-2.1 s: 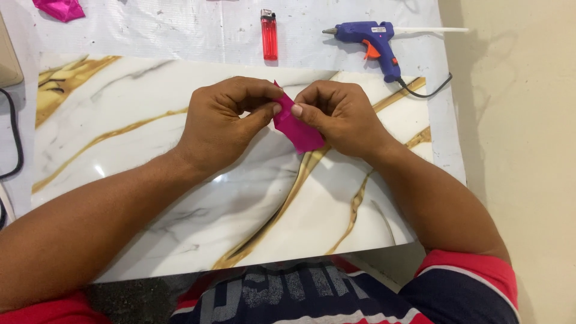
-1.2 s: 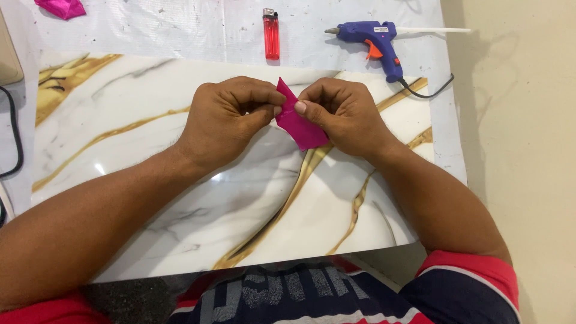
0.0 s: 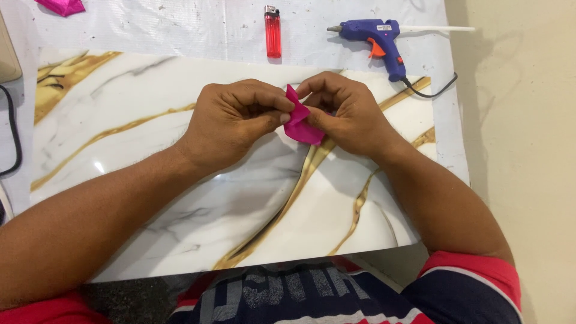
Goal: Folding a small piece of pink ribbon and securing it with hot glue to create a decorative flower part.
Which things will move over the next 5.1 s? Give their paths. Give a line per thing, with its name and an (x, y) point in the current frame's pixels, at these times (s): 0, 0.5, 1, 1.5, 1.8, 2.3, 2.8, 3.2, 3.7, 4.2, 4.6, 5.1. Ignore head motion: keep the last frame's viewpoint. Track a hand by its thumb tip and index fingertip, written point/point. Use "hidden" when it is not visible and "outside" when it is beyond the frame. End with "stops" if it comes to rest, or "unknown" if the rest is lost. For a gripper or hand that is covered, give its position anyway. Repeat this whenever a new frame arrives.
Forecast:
left hand: (288, 117)/(293, 106) (289, 121)/(295, 110) (288, 121)/(295, 113) (289, 125)/(298, 116) (290, 126)/(299, 117) (291, 127)/(299, 119) (288, 125)/(298, 119) (284, 119)/(292, 113) (279, 115)/(293, 105) (275, 108)/(293, 99) stops
right hand: (300, 112)/(296, 97) (295, 122)/(293, 105) (297, 121)/(292, 111) (302, 122)/(294, 117) (300, 122)/(295, 119) (299, 121)/(296, 120) (301, 123)/(294, 119) (308, 126)/(290, 107) (299, 122)/(295, 110) (294, 115)/(297, 113) stops

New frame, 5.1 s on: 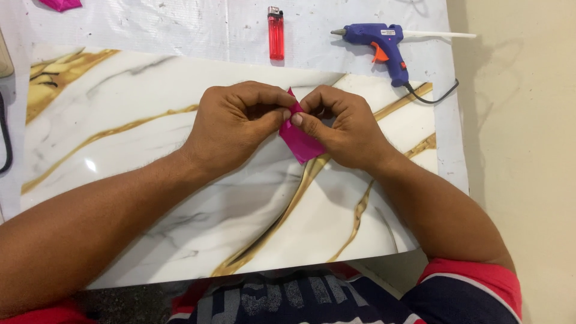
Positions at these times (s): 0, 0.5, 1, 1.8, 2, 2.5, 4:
blue hot glue gun: (382, 40) (382, 40) (382, 37) (384, 36) (434, 31) (375, 98) (362, 105)
right hand: (296, 118)/(298, 118) (330, 90)/(332, 89) (372, 55)/(398, 53) (372, 52)/(383, 57) (400, 65)/(414, 56) (358, 113)/(350, 103) (340, 118)/(346, 122)

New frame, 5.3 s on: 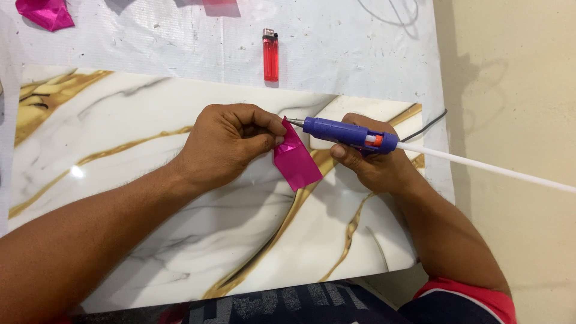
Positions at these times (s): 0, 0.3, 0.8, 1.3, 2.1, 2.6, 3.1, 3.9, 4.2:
small pink ribbon piece: (295, 158) (295, 158) (295, 157) (295, 153) (295, 151) (297, 150) stops
blue hot glue gun: (356, 136) (356, 136) (357, 137) (358, 140) (361, 141) (364, 144) (367, 144) stops
right hand: (333, 145)/(343, 150) (334, 146)/(345, 152) (334, 146)/(346, 154) (336, 150)/(349, 155) (336, 150)/(353, 155) (339, 154)/(351, 155) stops

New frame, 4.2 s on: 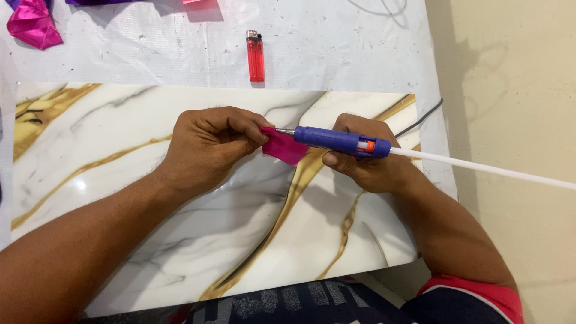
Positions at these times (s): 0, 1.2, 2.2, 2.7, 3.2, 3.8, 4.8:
small pink ribbon piece: (283, 147) (275, 146) (272, 150) (270, 142) (265, 127) (266, 126) (273, 129)
blue hot glue gun: (347, 142) (406, 79) (384, 39) (371, 41) stops
left hand: (262, 139)/(263, 140) (252, 136)/(254, 132) (249, 138)/(253, 134) (252, 130)/(250, 127) (250, 119)/(243, 116) (249, 118)/(244, 116) (258, 127)/(247, 99)
right hand: (326, 155)/(336, 150) (392, 113)/(385, 102) (387, 45)/(407, 41) (324, 97)/(329, 68) (251, 146)/(260, 122) (249, 139)/(263, 127) (271, 145)/(274, 136)

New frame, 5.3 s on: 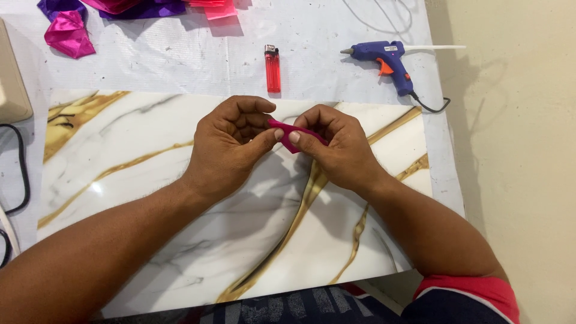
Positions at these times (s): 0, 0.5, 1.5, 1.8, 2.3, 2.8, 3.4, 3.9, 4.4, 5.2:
left hand: (283, 133)/(273, 110) (286, 130)/(282, 120) (285, 134)/(285, 128) (283, 134)/(284, 128) (285, 141)/(287, 135) (286, 140)/(287, 134) (285, 140)/(287, 134) (284, 139)/(286, 134) (284, 139)/(287, 135) (281, 133)/(283, 130)
right hand: (293, 135)/(293, 132) (299, 133)/(301, 131) (302, 138)/(305, 137) (304, 139)/(306, 133) (299, 137)/(300, 133) (300, 138)/(301, 136) stops

